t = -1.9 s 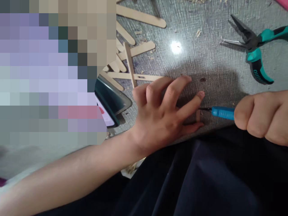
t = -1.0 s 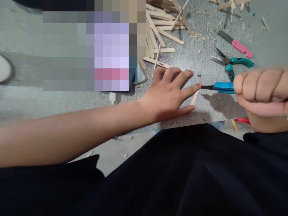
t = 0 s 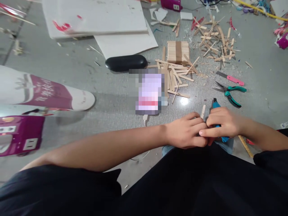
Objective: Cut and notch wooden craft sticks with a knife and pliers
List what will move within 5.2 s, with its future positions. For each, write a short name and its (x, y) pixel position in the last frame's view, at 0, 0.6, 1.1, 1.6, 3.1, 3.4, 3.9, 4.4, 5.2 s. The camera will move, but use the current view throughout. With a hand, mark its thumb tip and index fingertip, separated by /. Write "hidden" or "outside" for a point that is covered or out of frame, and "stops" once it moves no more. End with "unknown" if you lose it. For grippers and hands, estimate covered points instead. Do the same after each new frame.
blue utility knife: (218, 119) (215, 119) (219, 119) (220, 122) (234, 111) (236, 108) (233, 112) (234, 112) (230, 114)
wooden craft stick: (203, 113) (203, 111) (203, 111) (206, 111) (206, 115) (206, 115) (205, 113) (214, 125) (204, 105)
left hand: (205, 139)/(202, 140) (204, 139)/(203, 136) (206, 131)/(208, 127) (202, 138)/(210, 135) (203, 129)/(203, 127) (205, 129)/(193, 125) (193, 115)/(191, 116) (200, 127)/(199, 130) (192, 109)/(190, 114)
right hand: (205, 136)/(202, 135) (200, 130)/(195, 133) (205, 136)/(205, 124) (209, 131)/(207, 129) (222, 119)/(216, 115) (223, 112)/(220, 113) (218, 116)/(219, 115) (219, 114)/(220, 115) (216, 116)/(216, 115)

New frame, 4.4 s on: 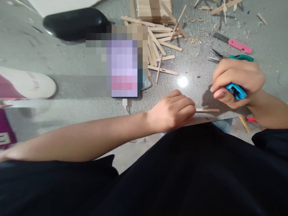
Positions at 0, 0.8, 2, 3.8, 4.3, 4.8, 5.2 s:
blue utility knife: (235, 91) (229, 94) (237, 83) (221, 108) (224, 91) (228, 79) (227, 76)
wooden craft stick: (205, 110) (193, 83) (199, 94) (193, 96) (194, 91) (195, 85) (193, 84)
left hand: (193, 110)/(192, 114) (183, 89)/(181, 95) (194, 110)/(193, 106) (197, 122)/(201, 101) (197, 121)/(205, 98) (194, 110)/(203, 98) (194, 111)/(205, 97)
right hand: (212, 94)/(215, 96) (209, 98)/(211, 96) outside/(259, 96) (257, 153)/(249, 128) (265, 73)/(243, 109) outside/(250, 87) outside/(253, 84)

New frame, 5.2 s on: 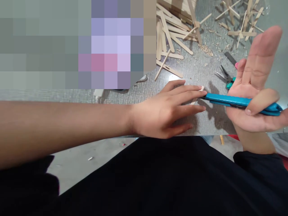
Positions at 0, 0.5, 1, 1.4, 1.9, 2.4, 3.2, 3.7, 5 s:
blue utility knife: (236, 102) (216, 127) (177, 145) (167, 154) (165, 159) (167, 164) (167, 164) (168, 163) (164, 153)
wooden craft stick: (198, 96) (190, 99) (182, 101) (171, 107) (170, 111) (171, 111) (173, 110) (176, 110) (179, 108)
left hand: (188, 123)/(204, 111) (199, 134)/(207, 119) (199, 161)/(180, 149) (189, 161)/(160, 160) (186, 162)/(157, 166) (185, 160)/(159, 168) (182, 158)/(156, 169) (189, 162)/(162, 169) (188, 156)/(162, 159)

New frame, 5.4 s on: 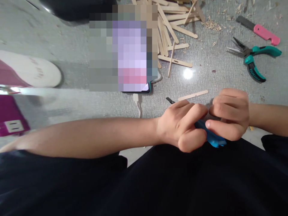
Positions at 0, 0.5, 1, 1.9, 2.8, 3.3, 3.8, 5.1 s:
blue utility knife: (199, 125) (224, 106) (253, 83) (261, 62) (254, 84) (249, 85) (242, 115) (245, 102)
wooden craft stick: (193, 95) (193, 95) (196, 92) (201, 97) (203, 89) stops

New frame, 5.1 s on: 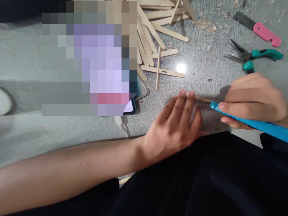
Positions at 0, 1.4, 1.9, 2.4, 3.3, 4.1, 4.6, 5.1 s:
blue utility knife: (248, 120) (214, 151) (210, 160) (214, 156) (224, 151) hidden hidden outside
wooden craft stick: (199, 98) (179, 105) (179, 105) (179, 105) (179, 105) (212, 109) (202, 103) (198, 100)
left hand: (205, 130)/(198, 110) (223, 141)/(227, 137) (222, 149)/(220, 148) (222, 145)/(216, 151) (222, 144)/(221, 143) (223, 106)/(182, 121) (200, 96)/(178, 119) (188, 92)/(168, 117)
right hand: (221, 116)/(221, 114) (217, 153)/(217, 156) (210, 165)/(212, 164) (218, 170)/(222, 171) unknown

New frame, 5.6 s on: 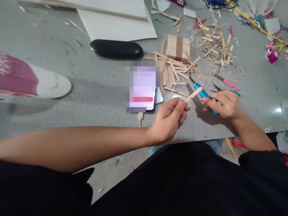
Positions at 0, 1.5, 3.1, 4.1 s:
blue utility knife: (205, 98) (195, 99) stops
wooden craft stick: (193, 95) (192, 95) (188, 102) (187, 105)
teal and black needle-nose pliers: (224, 93) (214, 88) (207, 107) (206, 110)
left hand: (191, 98)/(185, 111) (190, 101)/(187, 110) (190, 106)/(191, 110) (193, 106)/(187, 113)
right hand: (204, 107)/(201, 100) (205, 92)/(202, 87) (200, 111)/(197, 109) (201, 113)/(198, 113)

